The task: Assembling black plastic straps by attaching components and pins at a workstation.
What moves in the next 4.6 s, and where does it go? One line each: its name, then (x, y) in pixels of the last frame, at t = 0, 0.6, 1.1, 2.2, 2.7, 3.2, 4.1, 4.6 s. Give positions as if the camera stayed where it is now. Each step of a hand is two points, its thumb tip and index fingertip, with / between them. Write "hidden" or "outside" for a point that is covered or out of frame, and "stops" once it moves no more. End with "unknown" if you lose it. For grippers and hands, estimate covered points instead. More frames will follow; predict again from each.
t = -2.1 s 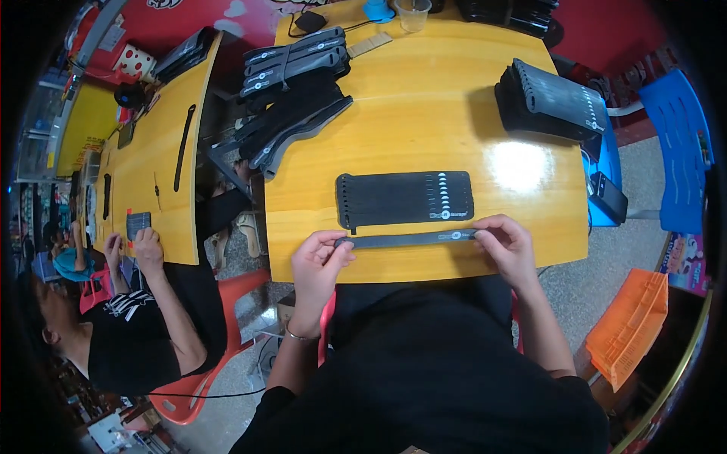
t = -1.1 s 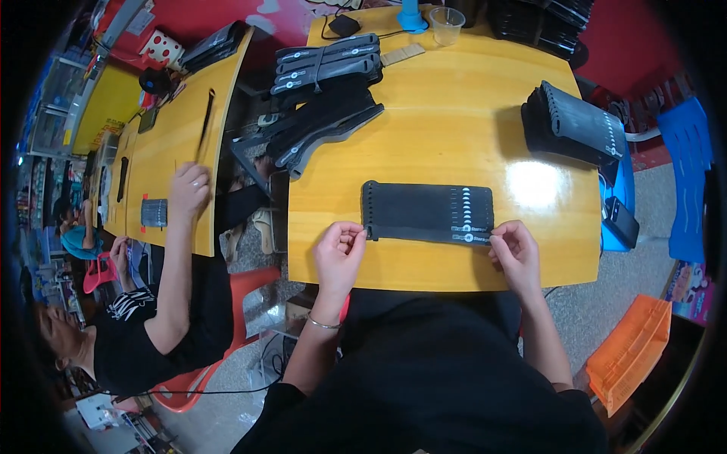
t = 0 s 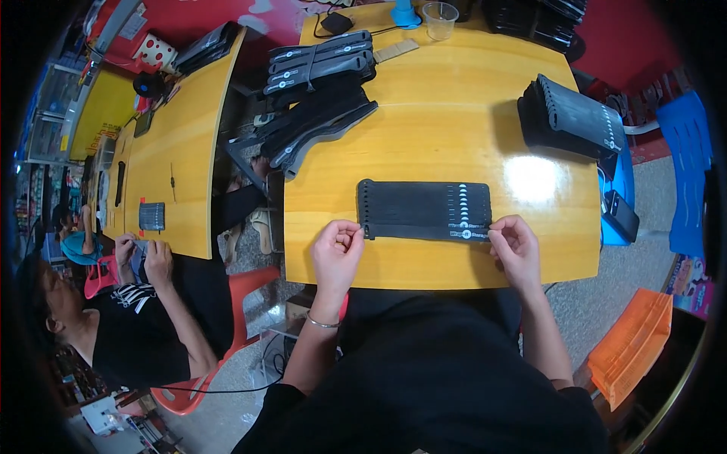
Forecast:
right hand: (494, 229)/(497, 226) (493, 228)/(496, 225) (491, 227)/(498, 223) (489, 226)/(499, 220) (489, 225)/(499, 220) (488, 226)/(500, 220) (458, 249)/(464, 212) (427, 269)/(442, 213)

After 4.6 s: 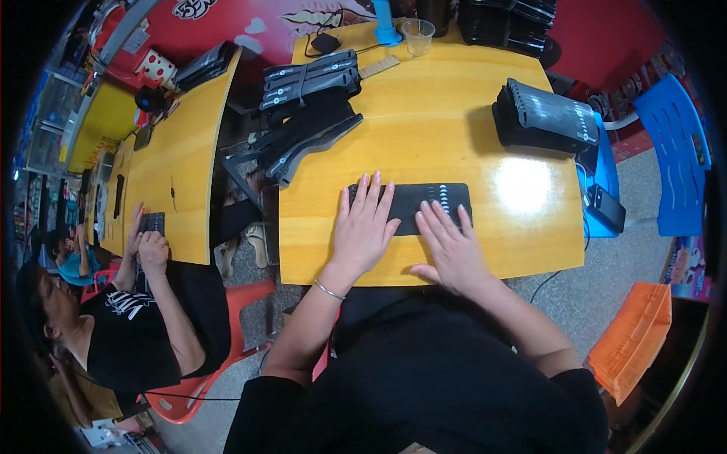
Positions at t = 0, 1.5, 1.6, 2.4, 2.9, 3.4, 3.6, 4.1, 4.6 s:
sheet of overlapping black straps: (407, 208) (407, 208) (407, 208) (431, 203) (410, 201) (409, 207) (395, 222) (425, 224) (419, 221)
right hand: (415, 266)/(426, 212) (423, 218)/(418, 173) (428, 212)/(425, 169) (474, 186)/(484, 184) (465, 181)/(479, 184) (439, 178)/(456, 179) (420, 203)/(443, 201) (490, 200)/(499, 200) (491, 186)/(490, 193)

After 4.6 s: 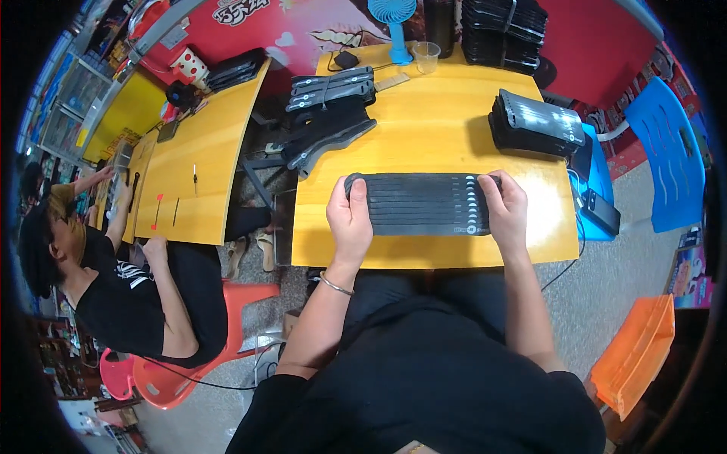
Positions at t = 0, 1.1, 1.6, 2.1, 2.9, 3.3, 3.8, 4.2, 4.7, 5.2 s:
sheet of overlapping black straps: (423, 204) (555, 125) (546, 115) (541, 117) (536, 120) stops
left hand: (363, 176)/(367, 187) (494, 96)/(497, 95) (516, 96)/(511, 84) (509, 97)/(505, 87) unknown
right hand: (484, 172)/(484, 180) (610, 150)/(611, 124) (591, 125)/(592, 115) (581, 129)/(585, 118) (581, 134)/(585, 123) (579, 134)/(583, 123) (582, 131)/(587, 120) (573, 133)/(577, 111) (578, 138)/(577, 116) (587, 147)/(584, 138)

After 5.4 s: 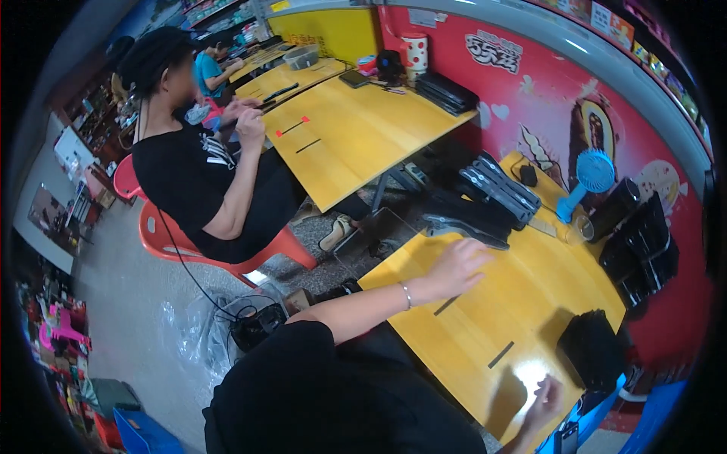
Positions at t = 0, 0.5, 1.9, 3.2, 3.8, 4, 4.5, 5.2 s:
small bunch of black straps: hidden hidden (492, 250) (511, 250) (509, 250) (511, 262) (504, 274) (524, 329)
left hand: (484, 274)/(494, 257) (445, 241)/(446, 222) (457, 246)/(476, 226) (483, 249)/(503, 229) (480, 241)/(508, 226) (467, 231)/(494, 216) (498, 258)/(527, 223) (501, 249)/(524, 224)
right hand: (551, 379)/(551, 374) (488, 351)/(488, 349) (463, 278)/(465, 267) (471, 272)/(480, 265) (476, 272)/(479, 267) (494, 300)/(496, 292) (492, 294)/(522, 277) (523, 350)/(529, 328)

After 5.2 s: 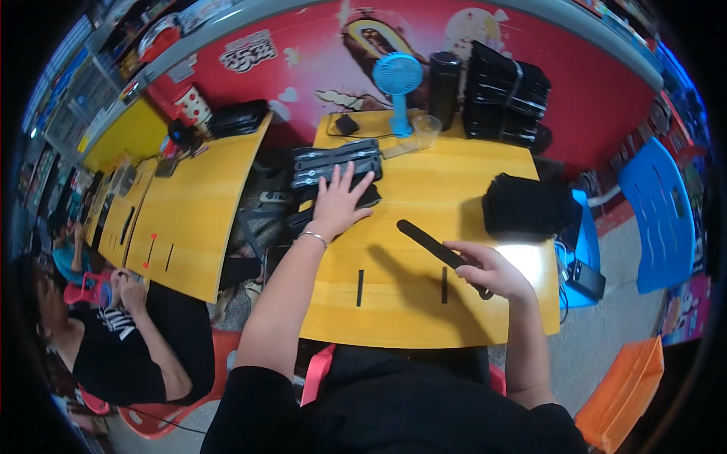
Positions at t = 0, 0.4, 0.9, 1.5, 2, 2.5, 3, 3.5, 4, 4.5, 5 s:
small bunch of black straps: (444, 254) (417, 278) (366, 301) (364, 299) (355, 285) (355, 290) (349, 269) (297, 252) (311, 246) (320, 248) (319, 250)
thin wooden pick: hidden hidden hidden hidden (483, 285) (477, 295) (470, 305) (464, 315) stops
left hand: (373, 206)/(374, 171) (418, 289)/(418, 267) (366, 295)/(376, 282) (366, 292)/(375, 275) (346, 281)/(358, 260) (345, 286)/(354, 257) (377, 302)/(365, 265) (304, 278)/(304, 258) (313, 280)/(318, 260) (314, 277)/(323, 263) (313, 279)/(321, 267)
right hand: (459, 272)/(450, 249) (436, 316)/(438, 290) (533, 246)/(533, 237) (530, 250)/(530, 241) (509, 287)/(503, 279) (416, 321)/(411, 303) (421, 316)/(420, 301) (466, 272)/(448, 273) stops

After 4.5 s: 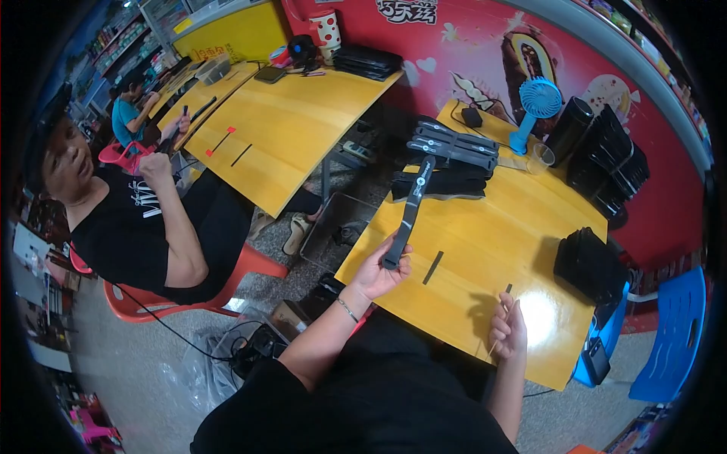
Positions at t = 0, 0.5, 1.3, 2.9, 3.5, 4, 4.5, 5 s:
small bunch of black straps: (410, 212) (408, 213) (401, 199) (428, 211) (431, 238) (423, 248) (422, 254) (418, 283)
thin wooden pick: (498, 337) (495, 338) hidden hidden (477, 307) (476, 304) stops
left hand: (391, 236)/(405, 227) (389, 237)/(401, 230) (384, 228)/(398, 232) (428, 252)/(444, 234) (463, 288)/(462, 258) (465, 291)/(462, 262) (466, 293)/(462, 267) (465, 294)/(466, 271)

